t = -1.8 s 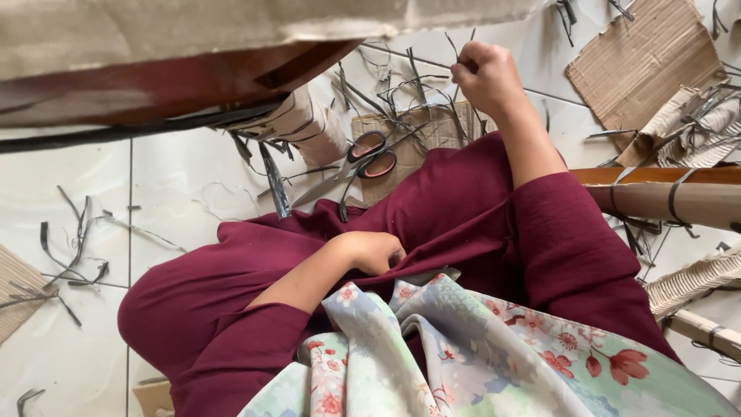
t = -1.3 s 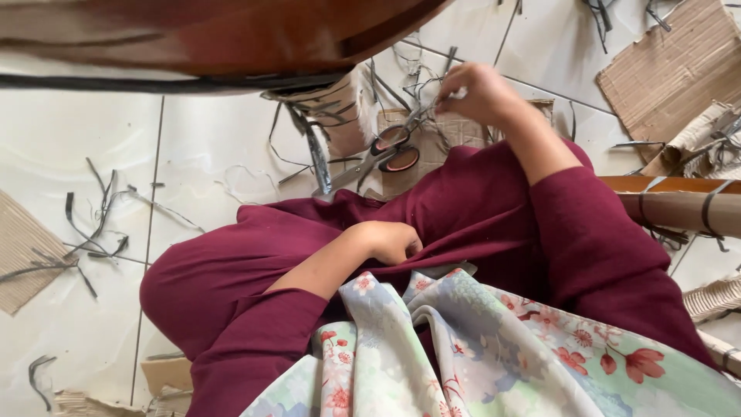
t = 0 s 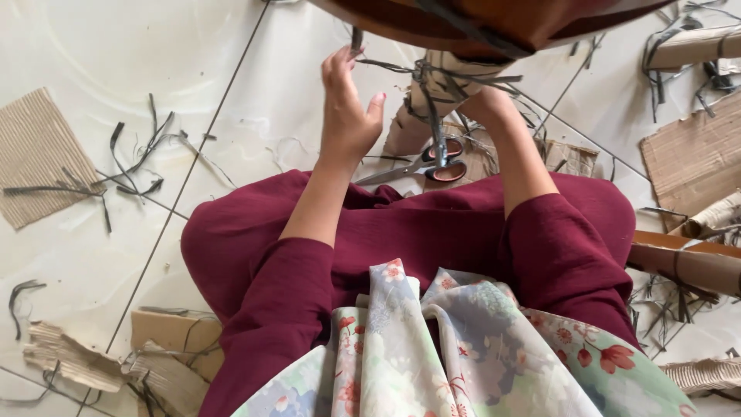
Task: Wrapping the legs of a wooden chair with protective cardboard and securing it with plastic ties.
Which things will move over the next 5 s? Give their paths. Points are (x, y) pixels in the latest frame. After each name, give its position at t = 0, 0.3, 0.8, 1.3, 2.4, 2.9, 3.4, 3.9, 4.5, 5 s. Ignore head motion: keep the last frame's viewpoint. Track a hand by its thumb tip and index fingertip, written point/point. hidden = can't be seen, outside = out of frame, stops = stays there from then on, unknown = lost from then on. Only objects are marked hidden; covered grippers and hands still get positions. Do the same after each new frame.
black plastic tie: (399, 70) (410, 103) (400, 111) (429, 140) (426, 162) (428, 163) (432, 159) (435, 161) (406, 132) (405, 128)
left hand: (381, 94)/(355, 46) (401, 105)/(404, 80) (392, 112)/(397, 106) (400, 158)/(395, 155) (422, 146)/(438, 148) (424, 153)/(434, 158) (435, 162)/(434, 166) (435, 162)/(422, 164) (360, 96)/(371, 116) (352, 93)/(365, 107)
right hand: (431, 67)/(428, 59) (439, 81)/(441, 83) (445, 104)/(456, 119) (459, 123)/(457, 123) (448, 144)/(449, 142) (433, 143)/(429, 144) (429, 138)/(434, 142) (461, 127)/(449, 141) (404, 164)/(392, 167) (423, 152)/(429, 150)

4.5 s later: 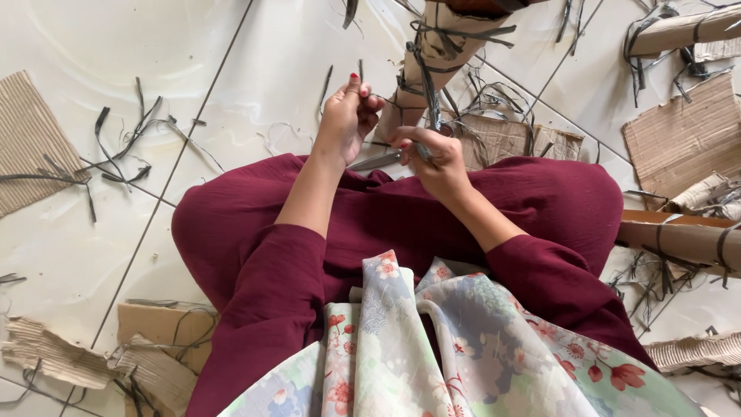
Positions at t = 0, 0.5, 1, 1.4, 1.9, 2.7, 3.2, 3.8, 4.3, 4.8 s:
black plastic tie: (401, 109) (399, 107) (407, 111) (410, 119) (409, 121) (412, 135) (409, 138) (404, 136) (400, 137) (402, 123)
left hand: (354, 73)/(366, 94) (346, 73)/(359, 87) (378, 69)/(384, 92) (401, 109)/(391, 110) (406, 117)/(408, 112) (415, 120)/(414, 114) (414, 119)/(414, 109) (409, 118)/(410, 107) (405, 116)/(411, 109) (402, 114)/(403, 117)
right hand: (399, 140)/(388, 142) (418, 131)/(423, 128) (414, 139)/(410, 139) (404, 152)/(412, 155) (398, 156)/(402, 161) (444, 98)/(432, 111) (407, 122)/(407, 128) (400, 121)/(401, 130) (395, 124)/(399, 129) (389, 130)/(398, 128)

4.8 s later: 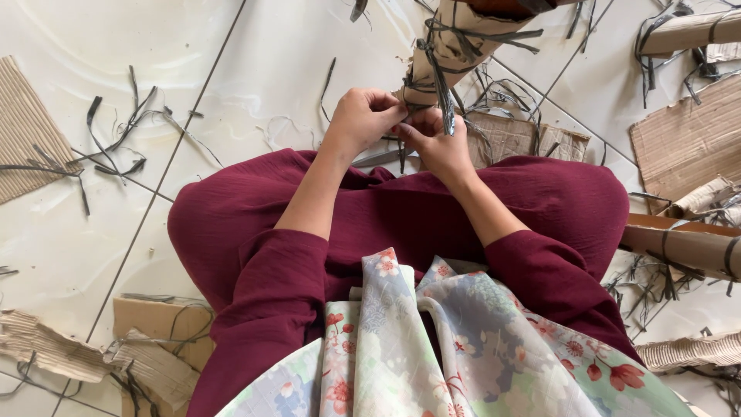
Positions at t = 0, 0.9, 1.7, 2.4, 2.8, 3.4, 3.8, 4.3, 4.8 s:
right hand: (393, 127)/(402, 125) (426, 106)/(447, 106) (432, 101)/(447, 101) (436, 104)/(455, 112) (402, 132)/(419, 131) (397, 140)/(399, 144) (438, 103)/(423, 112) (426, 108)/(424, 108) (404, 112)/(406, 120)

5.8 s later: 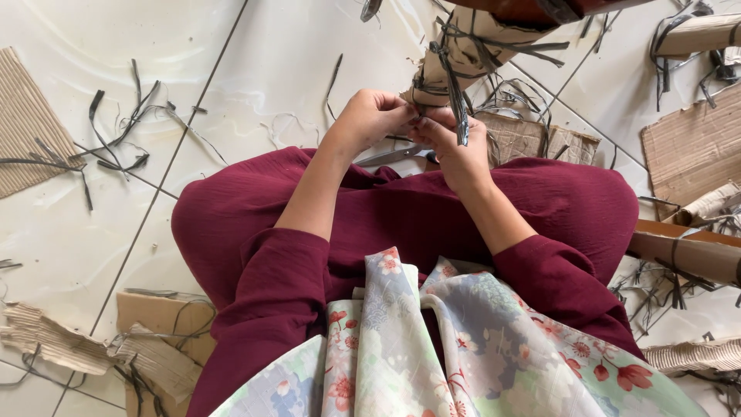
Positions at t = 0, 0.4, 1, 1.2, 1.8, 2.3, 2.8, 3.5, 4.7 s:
black plastic tie: (419, 111) (418, 110) (421, 112) (420, 111) (419, 106) (422, 110) (442, 121) (439, 119) (435, 113)
left hand: (420, 111)/(421, 119) (417, 117)/(415, 119) (412, 119)/(419, 113) (409, 117)/(415, 114) (402, 102)/(401, 100) (396, 93)/(397, 94) (391, 108)/(392, 107) (403, 124)/(409, 118) (413, 166)/(408, 159)
right hand: (413, 119)/(418, 113) (420, 110)/(425, 114) (424, 113)/(424, 106) (422, 114)/(424, 106) (435, 118)/(430, 111) (452, 142)/(436, 146) (492, 157)/(484, 152) (483, 148)/(477, 142) (499, 127)/(493, 120)

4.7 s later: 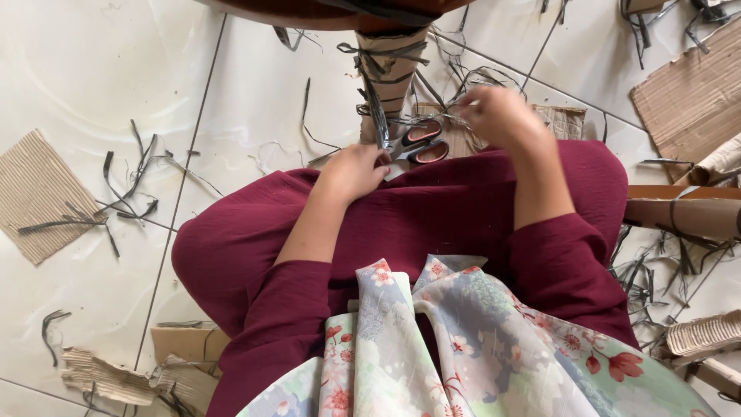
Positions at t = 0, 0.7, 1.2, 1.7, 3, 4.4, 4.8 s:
black plastic tie: hidden (493, 93) (491, 94) (488, 110) (380, 112) (381, 116) (376, 117)
left hand: (387, 169)/(384, 164) (382, 177)/(386, 172) (381, 174)/(382, 168) (396, 158)/(404, 152) (356, 114)/(362, 105) (384, 143)/(392, 139) (387, 145)/(388, 140)
right hand: (463, 117)/(457, 111) (505, 117)/(508, 106) (499, 86)/(484, 81) (478, 89)/(467, 78) (411, 97)/(404, 98) (391, 142)/(406, 142) (383, 143)/(382, 130)

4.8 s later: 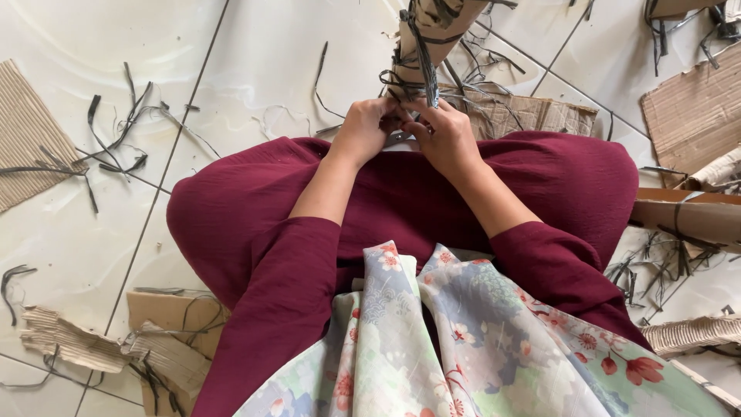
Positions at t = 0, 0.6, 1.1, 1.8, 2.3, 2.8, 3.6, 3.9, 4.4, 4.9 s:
black plastic tie: (402, 93) (399, 94) (398, 96) (399, 96) (396, 113) (390, 113) (399, 109) (404, 103) (416, 109) (420, 111)
left hand: (407, 124)/(409, 119) (392, 109)/(391, 96) (392, 111)/(389, 97) (390, 109)/(387, 101) (389, 109)/(381, 107) (403, 135)/(401, 134) (375, 104)/(391, 106) (373, 98)/(388, 100) (397, 125)/(405, 132) (407, 118)/(413, 135)
right hand: (406, 121)/(407, 106) (398, 124)/(399, 118) (413, 120)/(405, 115) (408, 126)/(401, 120) (406, 127)/(402, 122) (403, 124)/(398, 118) (414, 129)/(417, 129) (430, 125)/(432, 126) (427, 127)/(429, 127) (424, 133)/(427, 136)

